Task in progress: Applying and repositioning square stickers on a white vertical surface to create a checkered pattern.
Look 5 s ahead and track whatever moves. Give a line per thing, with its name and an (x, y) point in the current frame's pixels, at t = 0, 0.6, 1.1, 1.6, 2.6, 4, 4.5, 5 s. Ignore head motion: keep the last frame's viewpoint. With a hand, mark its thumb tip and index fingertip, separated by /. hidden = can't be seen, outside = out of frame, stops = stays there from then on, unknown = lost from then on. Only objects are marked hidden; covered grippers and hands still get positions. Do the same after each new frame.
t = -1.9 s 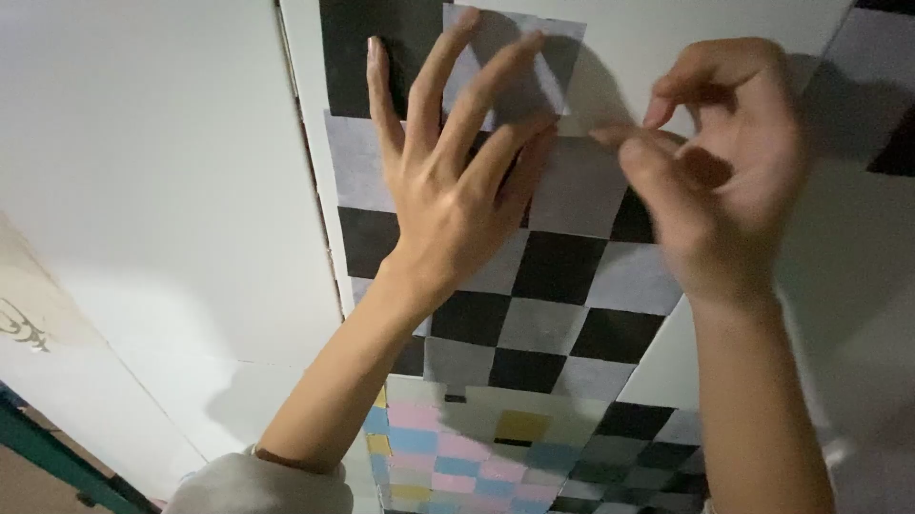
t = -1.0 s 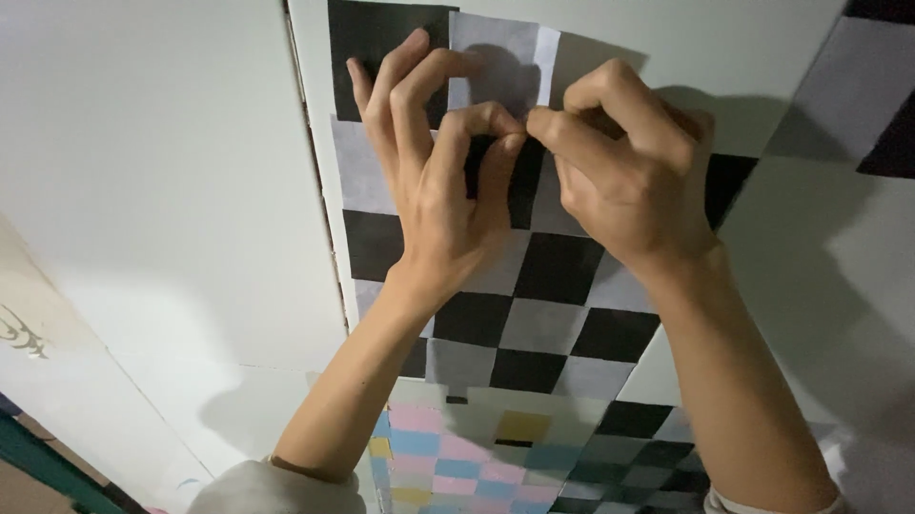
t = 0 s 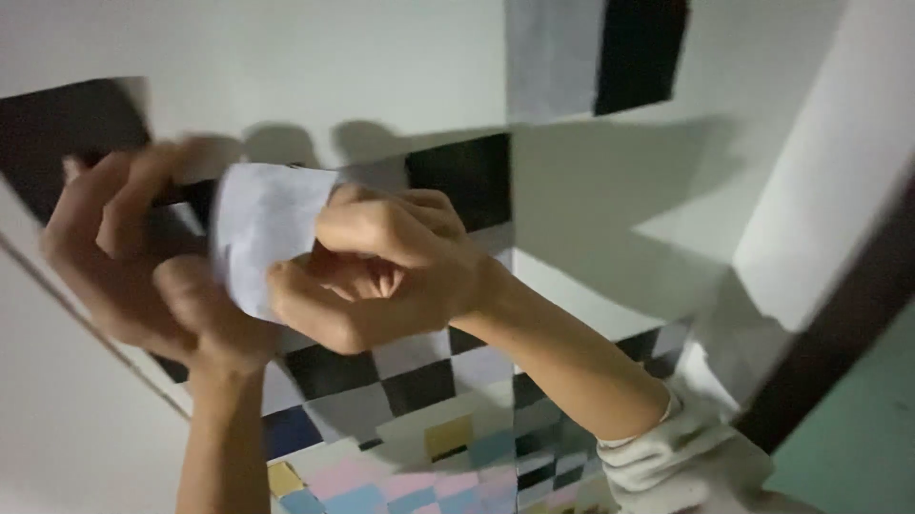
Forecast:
light gray square sticker: (272, 231) (690, 127) (790, 3) (783, 9) (782, 13) hidden hidden (729, 33)
black square sticker: (74, 143) (74, 143) (74, 143) (74, 143) (74, 143) (74, 143) (44, 140) hidden
left hand: (171, 265)/(135, 184) (683, 134)/(620, 71) (778, 8)/(751, 10) outside/(751, 9) outside/(727, 49) (467, 96)/(462, 38) (125, 68)/(91, 85) (58, 109)/(44, 124)
right hand: (301, 241)/(339, 259) (736, 200)/(732, 148) (792, 21)/outside (789, 16)/outside (795, 16)/outside (576, 91)/(560, 56) unknown

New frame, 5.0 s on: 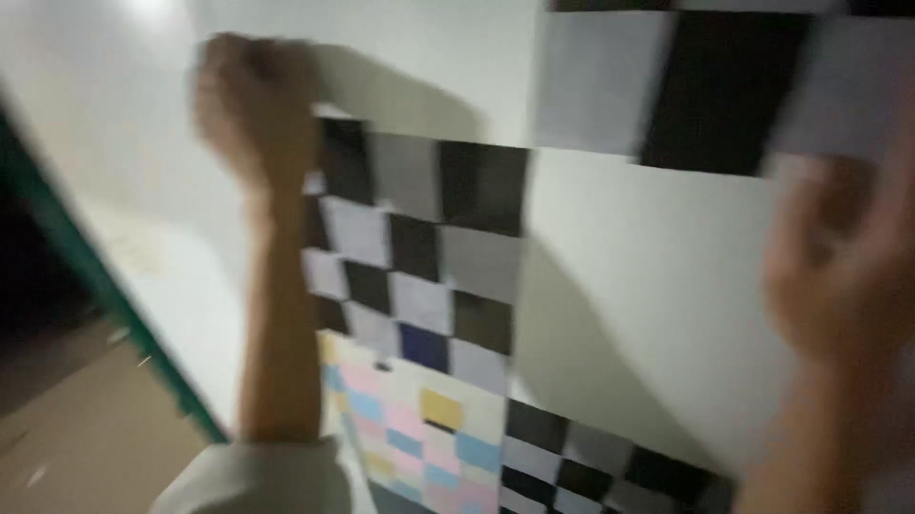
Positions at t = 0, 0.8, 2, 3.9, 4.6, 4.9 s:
black square sticker: hidden hidden (261, 99) (347, 256) (773, 400) (901, 360)
left hand: (271, 51)/(265, 59) (281, 50)/(283, 75) (237, 121)/(255, 131) (350, 292)/(371, 282) (749, 464)/(799, 397) (815, 454)/(865, 362)
right hand: (826, 161)/(908, 78) (710, 132)/(853, 20) (812, 250)/(866, 193) (720, 322)/(851, 245) (813, 435)/(794, 390) outside

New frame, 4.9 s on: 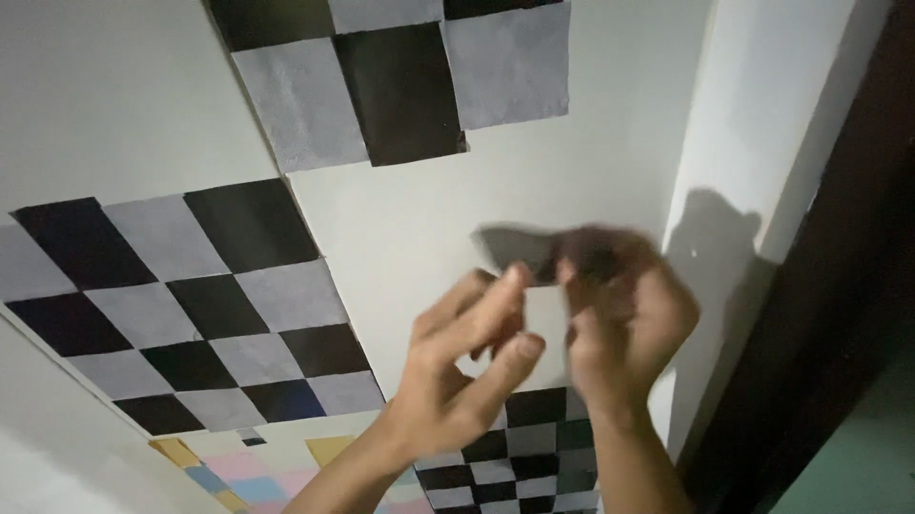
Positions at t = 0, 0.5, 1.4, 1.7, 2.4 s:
black square sticker: (543, 254) (599, 103) (626, 50) stops
left hand: (532, 341)/(517, 265) (538, 107)/(495, 122) (569, 40)/(545, 60) (576, 34)/(551, 62) (582, 29)/(551, 57)
right hand: (575, 248)/(574, 244) (654, 75)/(616, 148) (661, 58)/(665, 6) (651, 50)/(667, 5) (641, 53)/outside

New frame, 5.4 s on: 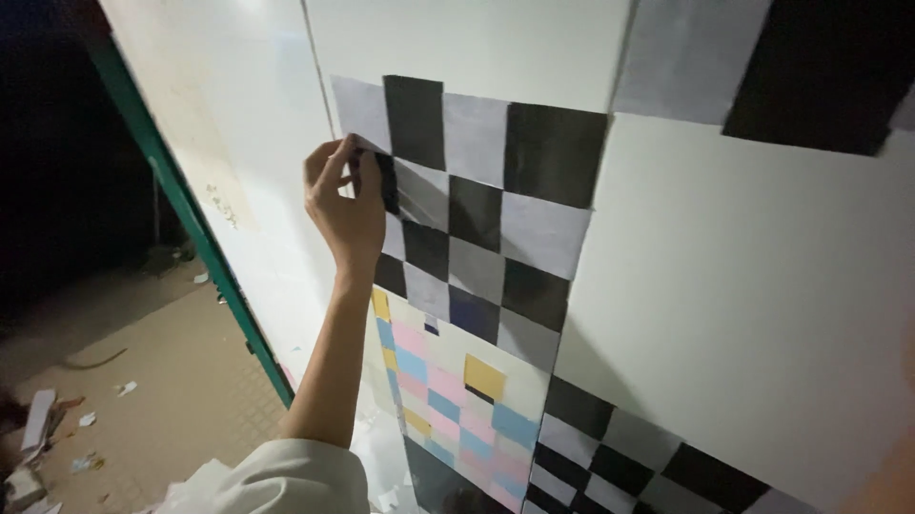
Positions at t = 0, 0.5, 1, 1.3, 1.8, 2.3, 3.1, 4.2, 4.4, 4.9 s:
black square sticker: (553, 156) (553, 156) (553, 156) (553, 156) (553, 156) (561, 153) (550, 160) (541, 240) (612, 233) (663, 191)
left hand: (369, 158)/(352, 135) (610, 190)/(584, 94) (623, 159)/(602, 117) (617, 145)/(611, 104) (616, 115)/(609, 104) (622, 120)/(577, 141) (541, 168)/(544, 183) (531, 220)/(536, 222) (623, 206)/(583, 154) (647, 157)/(629, 167)

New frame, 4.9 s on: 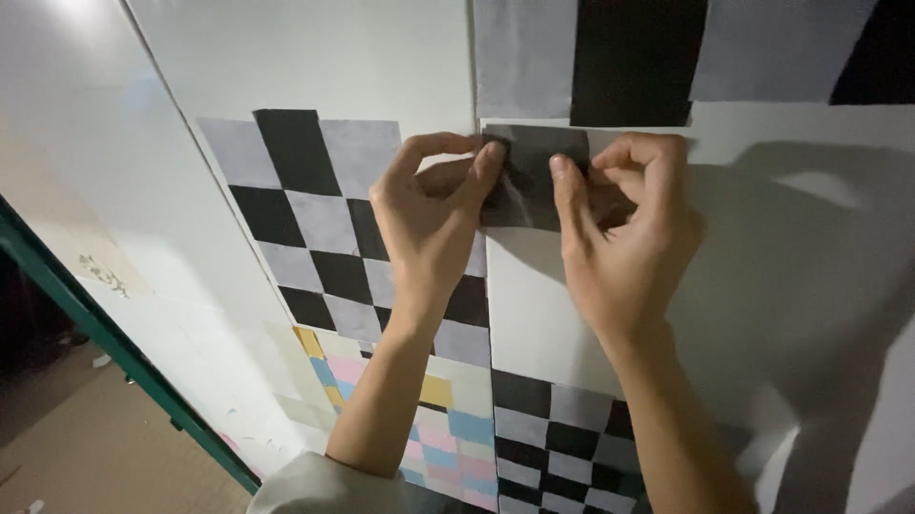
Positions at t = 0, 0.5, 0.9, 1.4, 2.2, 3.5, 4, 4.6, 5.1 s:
left hand: (495, 151)/(484, 162) (488, 138)/(477, 165) (484, 147)/(470, 173) (486, 134)/(474, 166) (495, 130)/(478, 153) (486, 206)/(458, 223) (449, 216)/(420, 234) (404, 202)/(371, 209) (396, 207)/(369, 219)
right hand: (564, 155)/(604, 171) (564, 137)/(599, 166) (563, 142)/(597, 175) (561, 138)/(595, 172) (566, 125)/(605, 178) (567, 193)/(620, 239) (569, 193)/(619, 231) (597, 210)/(632, 238) (592, 213)/(629, 247)

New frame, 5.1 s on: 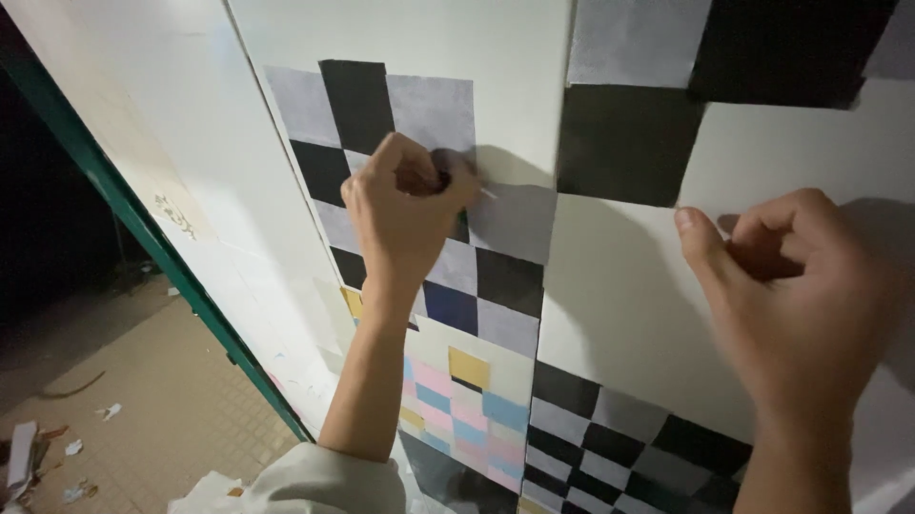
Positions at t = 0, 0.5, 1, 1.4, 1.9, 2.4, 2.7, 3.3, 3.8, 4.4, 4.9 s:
left hand: (461, 178)/(431, 189) (471, 181)/(427, 185) (467, 187)/(426, 188) (456, 153)/(422, 175) (463, 88)/(440, 137) (462, 93)/(438, 139) (455, 93)/(431, 143) (461, 86)/(443, 132) (465, 84)/(444, 130) (456, 90)/(454, 106) (470, 89)/(466, 78)

